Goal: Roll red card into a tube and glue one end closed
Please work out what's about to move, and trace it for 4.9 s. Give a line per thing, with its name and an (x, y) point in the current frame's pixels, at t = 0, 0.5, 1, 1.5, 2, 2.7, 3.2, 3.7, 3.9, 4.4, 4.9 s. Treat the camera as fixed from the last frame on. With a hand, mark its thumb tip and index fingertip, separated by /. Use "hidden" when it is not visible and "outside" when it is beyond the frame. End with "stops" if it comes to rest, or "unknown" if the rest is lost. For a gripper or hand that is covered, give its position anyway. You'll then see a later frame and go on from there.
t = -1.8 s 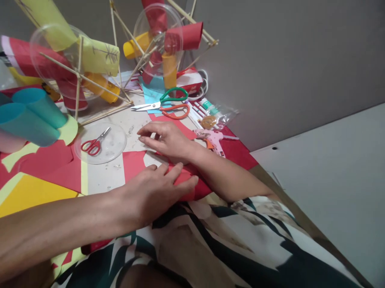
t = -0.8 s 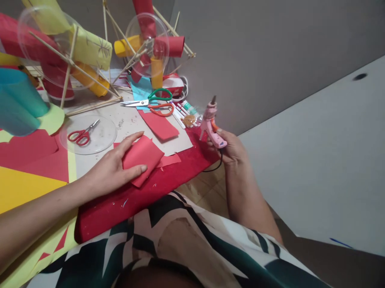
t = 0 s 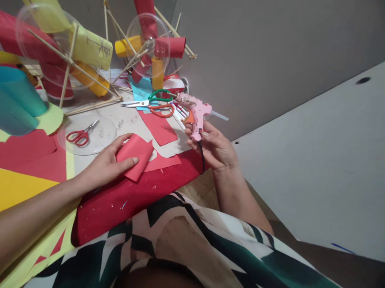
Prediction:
red card tube: (135, 157) (135, 156) (135, 156) (129, 146) (126, 144) (137, 114) (126, 125) (118, 120) (119, 123) (93, 107) (76, 95)
pink hot glue gun: (196, 112) (194, 114) (195, 111) (199, 115) (157, 116) (175, 104) (167, 118) (177, 104) (174, 107) (173, 120) (173, 126)
left hand: (140, 157)/(134, 136) (140, 156)/(133, 136) (140, 155)/(133, 135) (130, 142)/(130, 131) (125, 138)/(128, 130) (111, 127)/(113, 125) (129, 137)/(131, 134) (117, 128)/(120, 136) (114, 126)/(116, 133) (84, 104)/(86, 113) (65, 94)/(65, 98)
right hand: (200, 135)/(195, 121) (195, 133)/(191, 123) (194, 132)/(192, 122) (199, 115)/(193, 126) (144, 129)/(142, 125) (159, 111)/(159, 102) (151, 129)/(147, 127) (160, 111)/(159, 107) (158, 112)/(158, 113) (163, 125)/(161, 121) (176, 132)/(173, 125)

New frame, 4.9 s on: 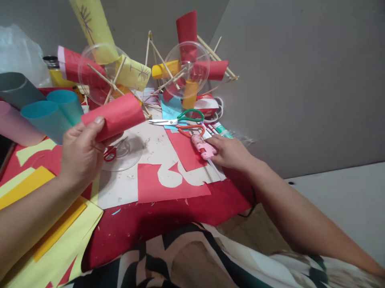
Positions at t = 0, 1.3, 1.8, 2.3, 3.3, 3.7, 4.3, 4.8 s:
red card tube: (115, 117) (75, 98) (144, 156) (132, 144) (133, 141) (138, 145) (140, 147) (134, 174)
pink hot glue gun: (203, 147) hidden (194, 162) stops
small red-handled scissors: (111, 152) (124, 139) (132, 181) (121, 169) (163, 157) (174, 141) (174, 140) (180, 143)
left hand: (107, 116)/(106, 120) (56, 95)/(73, 101) (139, 147)/(146, 155) (129, 140)/(130, 157) (136, 147)/(139, 142) (138, 149)/(139, 149) (137, 149)/(137, 137) (138, 165)/(142, 156)
right hand: (206, 155)/(203, 146) (133, 144)/(127, 142) (141, 190)/(137, 191) (135, 174)/(133, 180) (165, 168)/(164, 176) (174, 142)/(171, 146) (169, 142)/(167, 142) (171, 152)/(169, 152)

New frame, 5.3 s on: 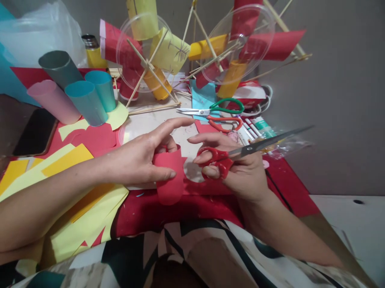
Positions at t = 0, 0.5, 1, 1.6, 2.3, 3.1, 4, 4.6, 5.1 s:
red card tube: (170, 174) (175, 180) (188, 146) (196, 121) (176, 128) (158, 128) (164, 133) stops
small red-handled scissors: (232, 155) (222, 171) (247, 156) (259, 137) (246, 133) (194, 147) (187, 152) stops
left hand: (171, 174)/(193, 124) (174, 178)/(209, 138) (175, 132)/(175, 90) (175, 126)/(172, 127) (174, 131)/(180, 130) (153, 129)/(149, 132) (157, 136)/(152, 138) (158, 138)/(154, 140) (156, 138)/(155, 138)
right hand: (196, 170)/(194, 164) (193, 184)/(189, 176) (205, 166)/(207, 159) (218, 147)/(215, 141) (216, 142)/(209, 139) (184, 159)/(208, 166) (182, 162)/(196, 169) (182, 165)/(194, 172) (182, 163)/(190, 171)

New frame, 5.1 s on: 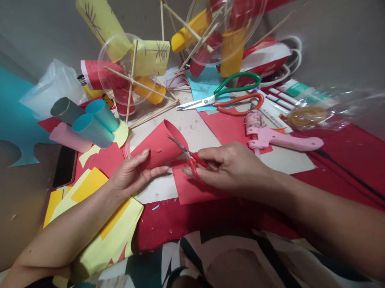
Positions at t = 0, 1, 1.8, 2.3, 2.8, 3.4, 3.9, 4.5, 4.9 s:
red card tube: (159, 147) (160, 147) (153, 143) (155, 148) (156, 152) (165, 137) (167, 132) (153, 148) (153, 150)
small red-handled scissors: (191, 158) (192, 157) (198, 149) (216, 140) (213, 135) (220, 117) (210, 123) (197, 131) (198, 133)
left hand: (151, 152)/(151, 152) (153, 149)/(156, 149) (156, 154)/(156, 153) (161, 166)/(161, 158) (163, 171)/(168, 164) (155, 174)/(130, 149) (155, 174)/(133, 150) (147, 160)/(147, 158) (143, 154)/(143, 153)
right hand: (188, 170)/(202, 177) (188, 165)/(206, 176) (185, 160)/(214, 171) (188, 150)/(204, 158) (195, 150)/(186, 150) (225, 120)/(209, 130) (213, 122)/(205, 128) (202, 135)/(200, 147) (205, 135)/(200, 148)

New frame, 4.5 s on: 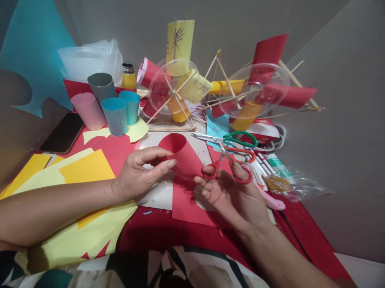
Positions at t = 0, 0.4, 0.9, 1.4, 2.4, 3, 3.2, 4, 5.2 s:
red card tube: (182, 155) (182, 157) (182, 155) (188, 161) (182, 159) (184, 160) (184, 159) (181, 155) (182, 159)
small red-handled scissors: (226, 158) (228, 160) (230, 159) (236, 157) (274, 166) (219, 185) (214, 184) (238, 185) (214, 202)
left hand: (177, 163)/(175, 161) (177, 156)/(170, 155) (176, 160)/(170, 161) (184, 157)/(173, 160) (190, 168)/(182, 180) (192, 172)/(194, 178) (191, 168)/(191, 179) (183, 161)/(178, 169) (189, 171)/(184, 174)
right hand: (231, 163)/(221, 172) (237, 164)/(223, 172) (241, 161)/(226, 166) (243, 161)/(228, 169) (264, 175)/(227, 163) (209, 206)/(182, 174) (210, 203)/(183, 178) (208, 201)/(202, 161) (193, 223)/(196, 175)

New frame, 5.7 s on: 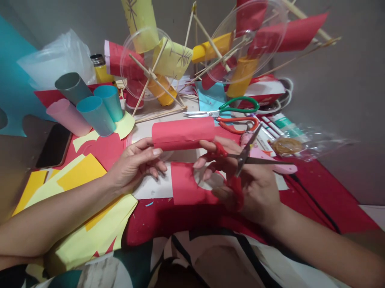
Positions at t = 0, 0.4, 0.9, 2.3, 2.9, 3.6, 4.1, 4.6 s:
red card tube: (183, 134) (203, 123) (175, 147) (174, 146) (170, 144) (162, 132) stops
small red-handled scissors: (238, 162) (254, 145) (242, 137) (228, 147) (258, 129) (224, 158) (207, 160) (206, 158)
left hand: (165, 153)/(166, 145) (154, 144)/(150, 136) (170, 165)/(173, 155) (165, 146)/(165, 147) (166, 150)/(168, 162) (152, 134)/(156, 140) (144, 126)/(155, 133) (143, 129)/(158, 135)
right hand: (201, 184)/(208, 143) (213, 165)/(220, 131) (247, 149)/(201, 147) (218, 168)/(195, 158) (257, 144)/(211, 140) (207, 172)/(219, 182) (190, 171)/(219, 179) (193, 168)/(218, 177)

